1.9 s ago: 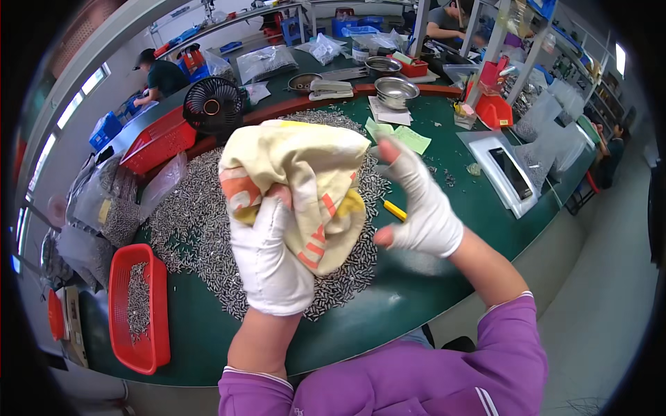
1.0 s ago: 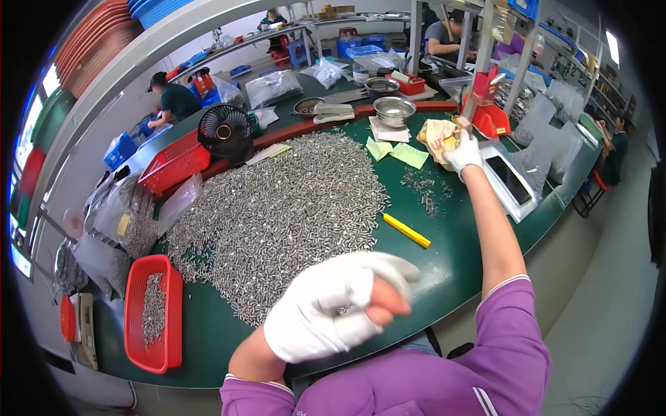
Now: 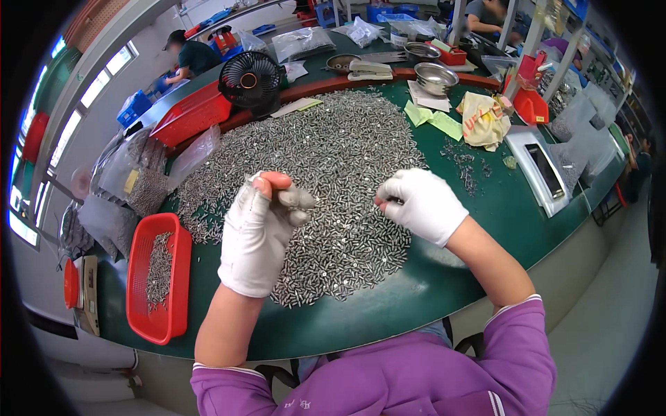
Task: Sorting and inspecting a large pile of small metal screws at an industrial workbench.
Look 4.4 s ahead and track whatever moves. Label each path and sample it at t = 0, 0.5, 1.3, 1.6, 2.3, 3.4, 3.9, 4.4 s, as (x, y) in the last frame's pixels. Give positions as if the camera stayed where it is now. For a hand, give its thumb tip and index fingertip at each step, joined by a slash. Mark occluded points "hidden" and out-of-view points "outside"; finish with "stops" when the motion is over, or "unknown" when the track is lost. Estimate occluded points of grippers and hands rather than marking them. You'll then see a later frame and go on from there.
left hand: (253, 178)/(281, 184) (260, 218)/(284, 210) (305, 254)/(305, 254) (305, 255)/(303, 255) (298, 246)/(307, 254) (299, 247)/(308, 248) (295, 244)/(303, 241) (303, 250)/(311, 245)
right hand: (385, 205)/(386, 203) (353, 204)/(352, 200) (313, 256)/(310, 244) (309, 259)/(306, 249) (314, 239)/(311, 234) (319, 236)/(321, 227) (329, 226)/(330, 221) (314, 246)/(311, 237)

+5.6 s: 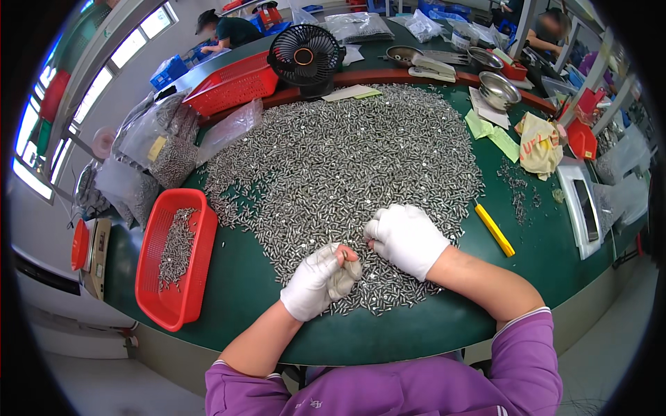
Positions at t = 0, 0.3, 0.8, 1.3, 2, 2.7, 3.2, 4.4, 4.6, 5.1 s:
right hand: (373, 245)/(374, 237) (372, 245)/(375, 236) (370, 242)/(370, 234) (384, 232)/(379, 227) (375, 236)/(375, 229) (364, 252)/(365, 241) (372, 235)/(368, 224) (386, 225)/(386, 219) (383, 232)/(382, 227) (370, 242)/(370, 233)

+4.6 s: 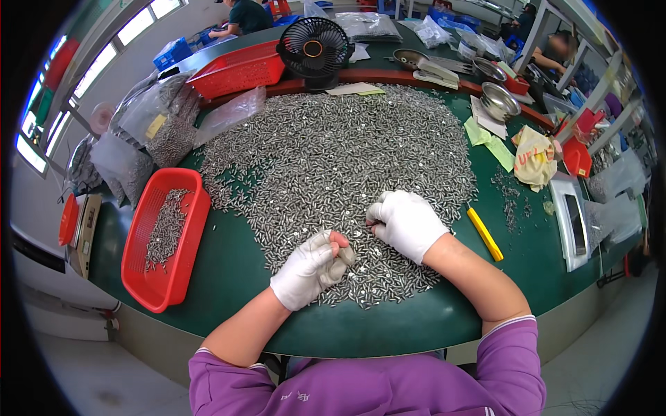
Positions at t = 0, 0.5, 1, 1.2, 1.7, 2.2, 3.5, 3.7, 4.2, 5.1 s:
right hand: (376, 228)/(376, 223) (364, 235)/(363, 227) (371, 228)/(369, 218) (370, 228)/(371, 220) (354, 249)/(349, 238) (370, 230)/(372, 222) (358, 236)/(359, 227) (350, 250)/(351, 240) (365, 234)/(368, 228) (348, 252)/(333, 229)

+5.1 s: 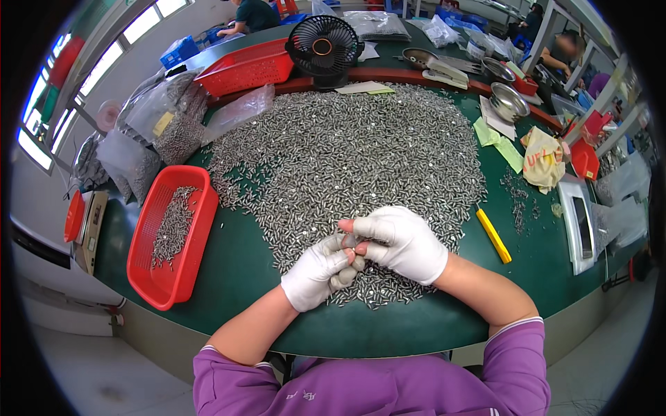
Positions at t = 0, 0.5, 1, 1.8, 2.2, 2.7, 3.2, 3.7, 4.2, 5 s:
right hand: (358, 252)/(343, 228) (360, 251)/(360, 238) (376, 234)/(375, 222) (356, 245)/(359, 242) (357, 249)/(357, 240) (371, 219)/(372, 215) (432, 170)/(425, 153) (383, 220)/(388, 216) (371, 234)/(369, 224) (375, 228)/(378, 222)

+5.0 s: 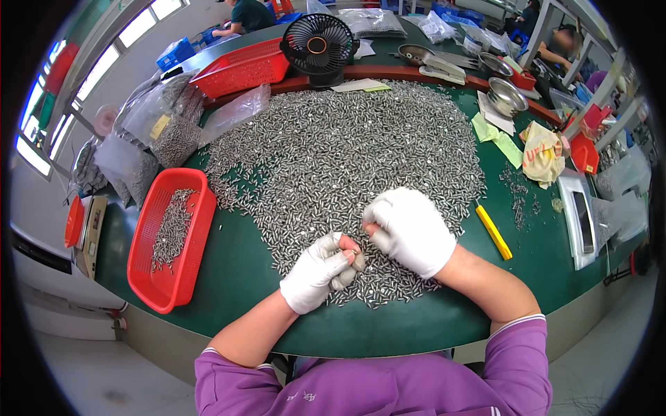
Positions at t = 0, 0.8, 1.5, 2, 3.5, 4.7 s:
handful of small metal screws: (354, 253) (344, 247) (351, 248) (349, 252) (359, 257) (372, 266)
left hand: (350, 253)/(352, 251) (340, 244)/(347, 242) (348, 248)/(351, 246) (346, 248)/(349, 250) (357, 255)/(361, 255) (369, 256)/(374, 267)
right hand: (373, 227)/(376, 221) (377, 226)/(376, 219) (362, 242)/(363, 236) (375, 225)/(372, 216) (368, 255)/(364, 245) (416, 229)/(417, 225)

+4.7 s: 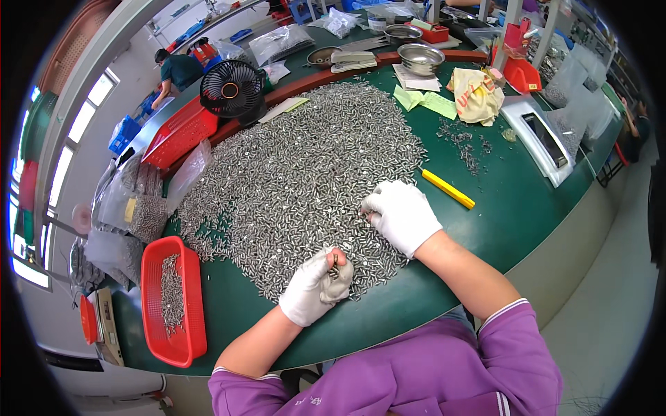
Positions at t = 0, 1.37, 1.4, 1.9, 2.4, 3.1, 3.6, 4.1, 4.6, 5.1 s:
handful of small metal screws: (336, 263) (322, 253) (323, 253) (331, 251) (328, 253) (324, 252) (334, 254) (333, 254) (335, 258) (320, 252)
left hand: (329, 255)/(339, 264) (315, 247)/(322, 250) (315, 247)/(322, 249) (326, 253)/(332, 246) (323, 250)/(330, 256) (316, 251)/(321, 245) (331, 254)/(334, 251) (325, 251)/(335, 254) (330, 256)/(339, 254) (312, 248)/(321, 243)
right hand: (371, 215)/(371, 212) (354, 237)/(354, 231) (353, 239)/(352, 233) (344, 246)/(344, 239) (350, 239)/(349, 234) (348, 239)/(347, 234) (342, 247)/(339, 241) (341, 253)/(341, 245) (341, 254)/(340, 246) (348, 246)/(349, 242)

